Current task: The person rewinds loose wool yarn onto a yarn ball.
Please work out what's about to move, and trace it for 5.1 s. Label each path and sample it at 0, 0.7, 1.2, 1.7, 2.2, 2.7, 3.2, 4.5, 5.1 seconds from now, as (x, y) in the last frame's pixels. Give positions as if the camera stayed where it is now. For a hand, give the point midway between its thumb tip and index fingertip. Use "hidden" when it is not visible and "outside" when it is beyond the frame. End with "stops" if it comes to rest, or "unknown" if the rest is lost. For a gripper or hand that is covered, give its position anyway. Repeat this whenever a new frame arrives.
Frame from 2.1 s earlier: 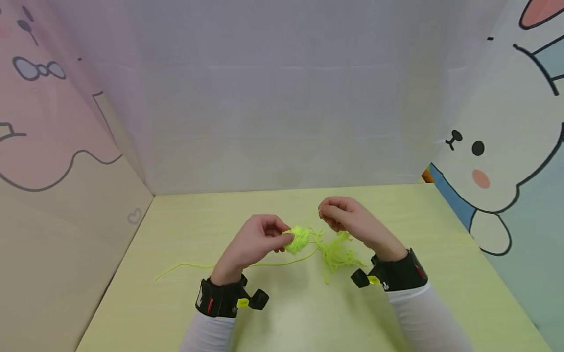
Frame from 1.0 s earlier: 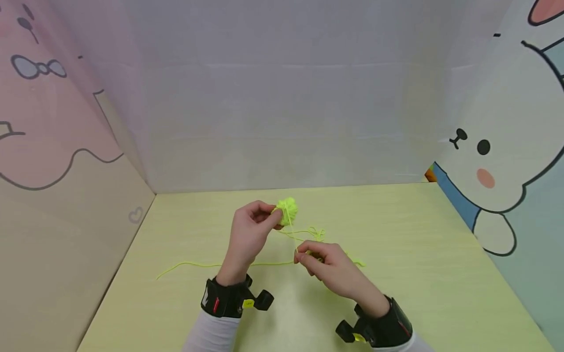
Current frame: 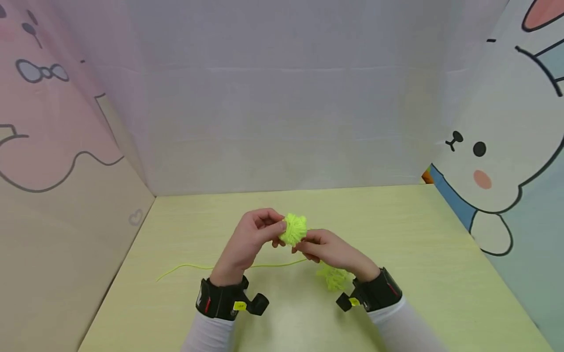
neon yellow yarn ball: (294, 230) (295, 234) (283, 211) (285, 208) (302, 229) (301, 234) (293, 215) (294, 241) (283, 211)
loose neon yellow yarn: (334, 275) (333, 256) (332, 267) (329, 283) (337, 275) (339, 258) (333, 270) (335, 258) (293, 237)
left hand: (286, 227) (289, 232) (277, 213) (279, 210) (292, 229) (294, 231) (286, 215) (287, 237) (276, 211)
right hand: (295, 247) (307, 216) (299, 237) (292, 251) (299, 239) (315, 220) (300, 238) (308, 225) (296, 247)

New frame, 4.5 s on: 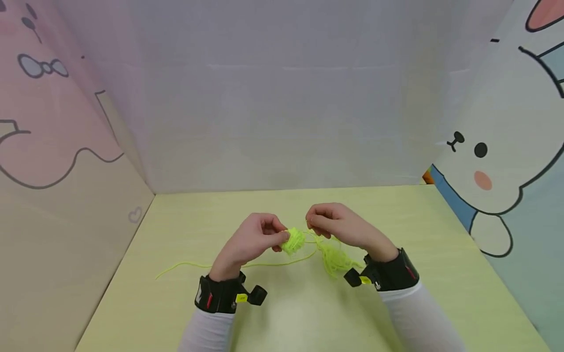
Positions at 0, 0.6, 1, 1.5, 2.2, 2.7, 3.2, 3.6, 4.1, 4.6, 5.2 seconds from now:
neon yellow yarn ball: (293, 241) (283, 211) (286, 212) (292, 242) (280, 209) (292, 223) (295, 224) (295, 241) (292, 234) (292, 220) (290, 214)
loose neon yellow yarn: (335, 258) (293, 237) (316, 233) (333, 267) (329, 269) (322, 277) (329, 274) (334, 269) (332, 266) (305, 257) (310, 246)
left hand: (287, 237) (276, 211) (277, 212) (285, 236) (273, 209) (285, 210) (296, 221) (296, 238) (294, 235) (288, 221) (282, 214)
right hand: (308, 225) (296, 248) (286, 255) (297, 239) (293, 238) (288, 247) (297, 242) (299, 238) (303, 229) (295, 235) (292, 237)

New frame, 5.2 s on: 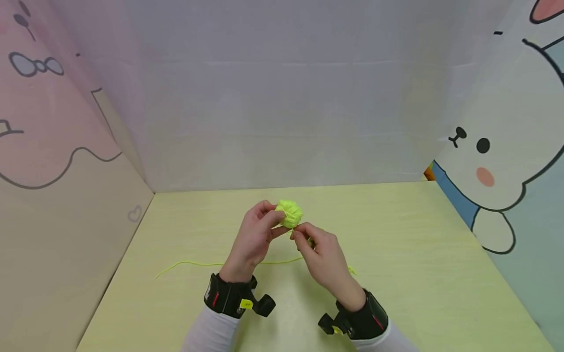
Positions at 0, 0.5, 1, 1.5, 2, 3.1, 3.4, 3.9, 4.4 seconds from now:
neon yellow yarn ball: (289, 213) (294, 222) (299, 241) (291, 225) (285, 212) (295, 237) (288, 227) (280, 215) (287, 237)
loose neon yellow yarn: (309, 244) (330, 270) (330, 257) (328, 257) (328, 279) (324, 256) (319, 266) (307, 236) (328, 276)
left hand: (281, 213) (291, 218) (295, 238) (289, 223) (281, 212) (294, 234) (286, 226) (275, 215) (281, 234)
right hand: (292, 235) (295, 235) (306, 224) (302, 220) (293, 242) (303, 220) (295, 233) (289, 253) (296, 247)

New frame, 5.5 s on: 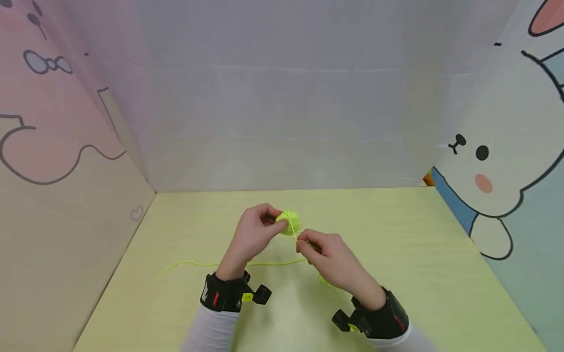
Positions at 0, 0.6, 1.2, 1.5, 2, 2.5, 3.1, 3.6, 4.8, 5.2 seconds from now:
neon yellow yarn ball: (289, 223) (293, 230) (299, 238) (297, 229) (294, 215) (297, 223) (299, 240) (294, 224) (302, 227) (303, 226)
loose neon yellow yarn: (326, 281) (329, 278) (329, 257) (328, 264) (314, 234) (330, 279) (328, 257) (329, 274) (329, 257) (327, 254)
left hand: (284, 222) (288, 226) (297, 234) (295, 227) (289, 212) (291, 220) (297, 236) (289, 222) (298, 226) (297, 227)
right hand: (296, 248) (296, 249) (311, 222) (305, 231) (294, 251) (298, 249) (315, 220) (300, 240) (332, 198) (335, 193)

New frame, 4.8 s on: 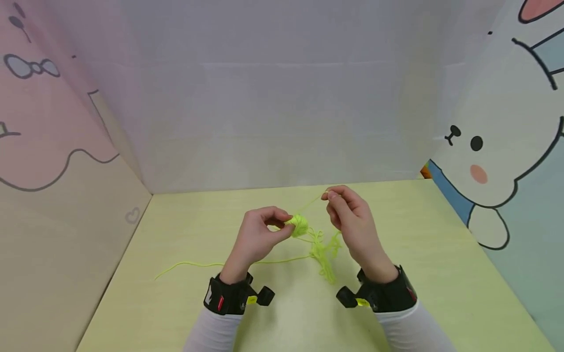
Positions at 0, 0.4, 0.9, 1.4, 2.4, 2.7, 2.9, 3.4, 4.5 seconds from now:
neon yellow yarn ball: (297, 226) (297, 226) (283, 212) (290, 236) (284, 216) (295, 241) (295, 240) (285, 209) (290, 225)
loose neon yellow yarn: (323, 255) (321, 253) (315, 264) (322, 275) (311, 278) (325, 265) (325, 260) (306, 235) (323, 273)
left hand: (292, 226) (292, 226) (277, 211) (282, 230) (275, 215) (287, 235) (288, 234) (278, 210) (285, 223)
right hand: (325, 196) (328, 191) (301, 237) (297, 237) (296, 239) (302, 226) (306, 221) (285, 247) (295, 233)

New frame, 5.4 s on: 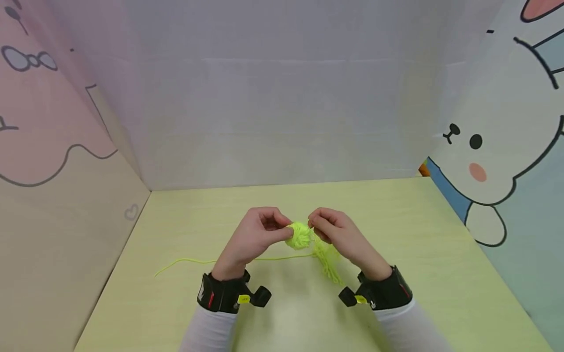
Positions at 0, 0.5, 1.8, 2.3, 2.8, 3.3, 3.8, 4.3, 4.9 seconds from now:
neon yellow yarn ball: (299, 236) hidden (294, 217) (297, 220) (295, 233) (290, 223) (283, 204) (294, 217) (296, 222)
loose neon yellow yarn: (327, 258) (291, 239) (308, 230) (292, 254) (324, 260) (314, 250) (322, 285) (320, 271) (321, 249)
right hand: (307, 224) (289, 245) (288, 244) (293, 246) (303, 231) (300, 229) (292, 242) (298, 229) (309, 216)

